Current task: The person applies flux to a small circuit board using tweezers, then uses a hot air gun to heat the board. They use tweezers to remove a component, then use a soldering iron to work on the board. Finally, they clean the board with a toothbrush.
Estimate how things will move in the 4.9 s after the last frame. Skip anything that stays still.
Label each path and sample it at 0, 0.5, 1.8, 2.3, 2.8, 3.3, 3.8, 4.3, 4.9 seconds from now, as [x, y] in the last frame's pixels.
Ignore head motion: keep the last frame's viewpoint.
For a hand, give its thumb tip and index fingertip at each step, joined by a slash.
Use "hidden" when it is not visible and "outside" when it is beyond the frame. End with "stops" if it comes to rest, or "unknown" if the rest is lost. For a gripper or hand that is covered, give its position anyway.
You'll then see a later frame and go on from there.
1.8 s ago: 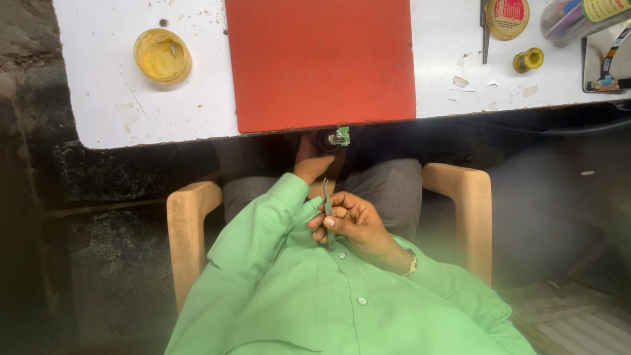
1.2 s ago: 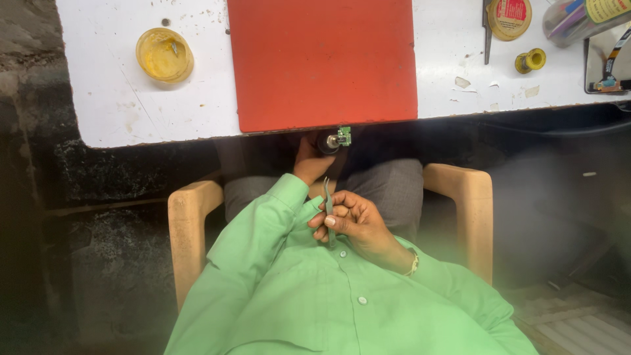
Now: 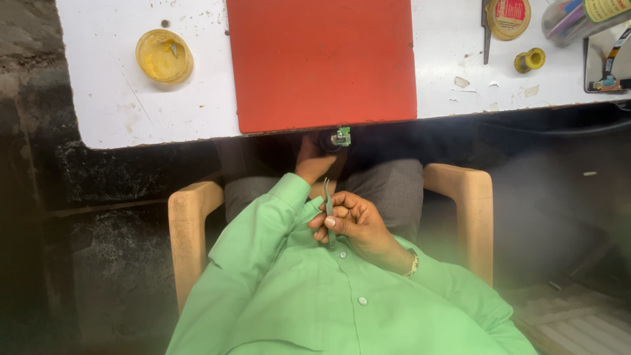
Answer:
curved metal tweezers: [329, 210] [328, 211] [330, 211] [329, 210] [330, 211] [328, 211] [329, 211] [328, 212] [327, 185]
left hand: [344, 147]/[334, 126] [340, 148]/[334, 128] [344, 145]/[328, 122] [339, 150]/[332, 131] [340, 149]/[333, 126] [341, 146]/[336, 132] [343, 149]/[335, 125] [340, 148]/[335, 133] [333, 157]/[324, 127]
right hand: [331, 218]/[325, 208] [330, 219]/[324, 208] [331, 218]/[325, 209] [331, 217]/[325, 207] [332, 218]/[326, 208] [330, 219]/[324, 209] [330, 219]/[325, 210] [330, 220]/[324, 210] [328, 191]/[323, 182]

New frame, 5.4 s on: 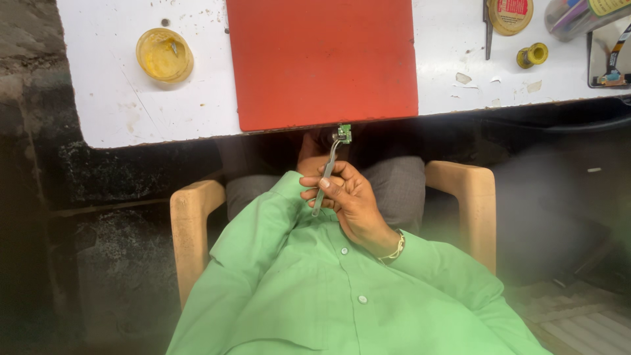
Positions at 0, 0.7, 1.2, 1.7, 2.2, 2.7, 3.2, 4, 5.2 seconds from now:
curved metal tweezers: [325, 177] [327, 174] [328, 175] [336, 176] [456, 86] [457, 75] [408, 150] hidden hidden
black hot air gun: [330, 138] [331, 138] [331, 139] [328, 140] [292, 151] [289, 149] [290, 164] [295, 171] outside
tiny dark metal component: hidden hidden hidden hidden [457, 39] [441, 37] [439, 43] stops
left hand: [337, 155]/[328, 128] [339, 155]/[330, 128] [340, 154]/[331, 129] [340, 152]/[329, 127] [323, 147]/[315, 133] [321, 148]/[313, 133] [320, 161]/[297, 148] [325, 172]/[320, 146] [613, 135]/[618, 52]
right hand: [327, 180]/[322, 172] [329, 175]/[323, 168] [331, 174]/[324, 171] [338, 175]/[332, 170] [455, 83]/[449, 84] [458, 68]/[451, 73] [391, 164]/[396, 157] [353, 124]/[356, 110] [583, 120]/outside

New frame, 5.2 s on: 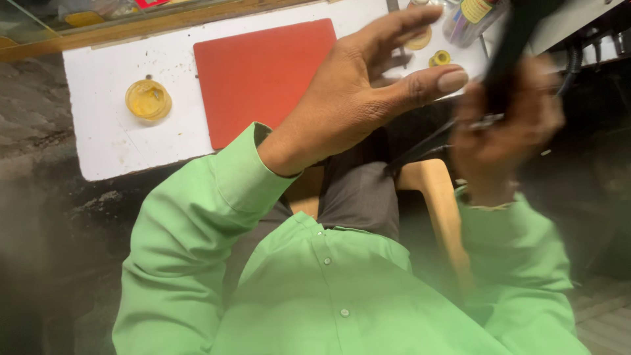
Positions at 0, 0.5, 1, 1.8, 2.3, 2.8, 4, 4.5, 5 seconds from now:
left hand: [435, 75]/[434, 29] [240, 93]/[249, 96] [224, 103]/[233, 104] [223, 112]/[232, 108] [229, 114]/[237, 109] [248, 121]/[250, 111] [270, 138]/[263, 116] [277, 147]/[269, 122] [278, 146]/[270, 123]

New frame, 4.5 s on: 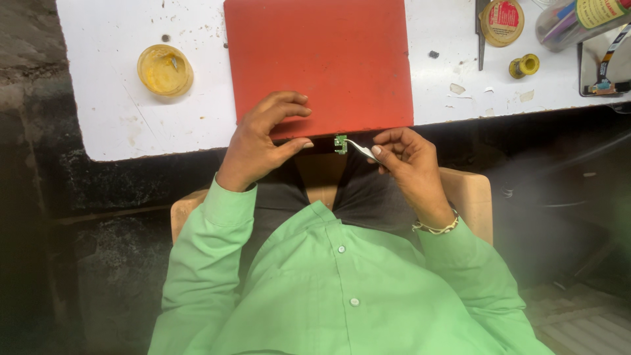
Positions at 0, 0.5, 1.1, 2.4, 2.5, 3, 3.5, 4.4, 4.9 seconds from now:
curved metal tweezers: [373, 155] [371, 155] [371, 153] [369, 74] [368, 73] [365, 63] [416, 39] [412, 41] [410, 42]
small green circuit board: [341, 144] [341, 144] [341, 144] [338, 98] stops
left hand: [311, 144]/[305, 115] [311, 142]/[306, 115] [311, 142]/[309, 110] [314, 123]/[303, 89] [320, 114]/[309, 80] [323, 104]/[314, 94] [320, 104]/[309, 96] stops
right hand: [374, 147]/[375, 141] [374, 147]/[372, 143] [372, 149]/[378, 143] [373, 72]/[390, 47] [370, 71]/[387, 47] [371, 59]/[381, 40] [416, 52]/[424, 44] [407, 46]/[409, 44] [412, 49]/[416, 43]

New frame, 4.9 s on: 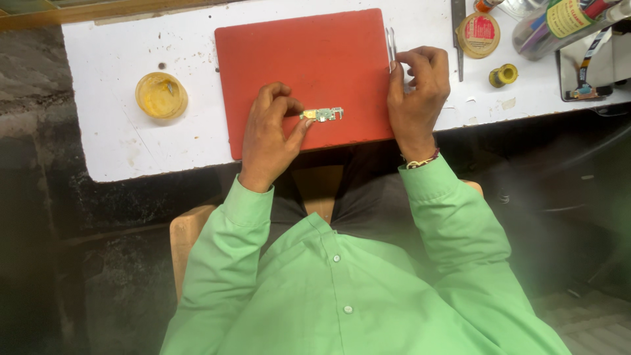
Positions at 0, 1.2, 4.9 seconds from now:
small green circuit board: [322, 114] [317, 110] [311, 120]
left hand: [310, 120]/[298, 111] [305, 118]/[295, 113] outside
right hand: [396, 63]/[398, 58] outside [578, 220]/[587, 217]

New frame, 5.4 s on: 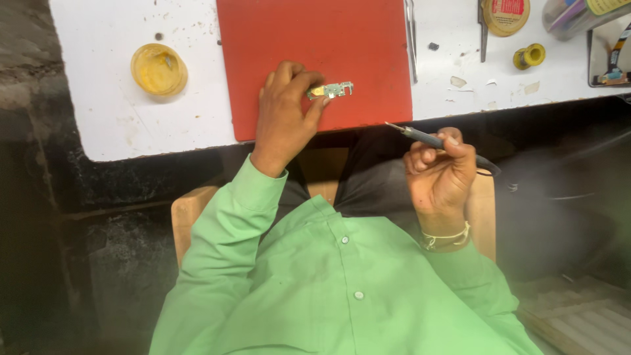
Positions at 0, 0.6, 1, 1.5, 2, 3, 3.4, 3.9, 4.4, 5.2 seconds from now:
grey soldering iron: [434, 141] [425, 136] [377, 96] [446, 111] [436, 145] [394, 150] stops
right hand: [452, 139]/[446, 142] [399, 123]/[406, 110] [343, 79]/[344, 65] [432, 101]/[428, 102] [419, 134]/[424, 122] [377, 136]/[382, 124] [375, 135]/[381, 124] [375, 135]/[381, 124] [379, 135]/[385, 123] [375, 134]/[380, 121]

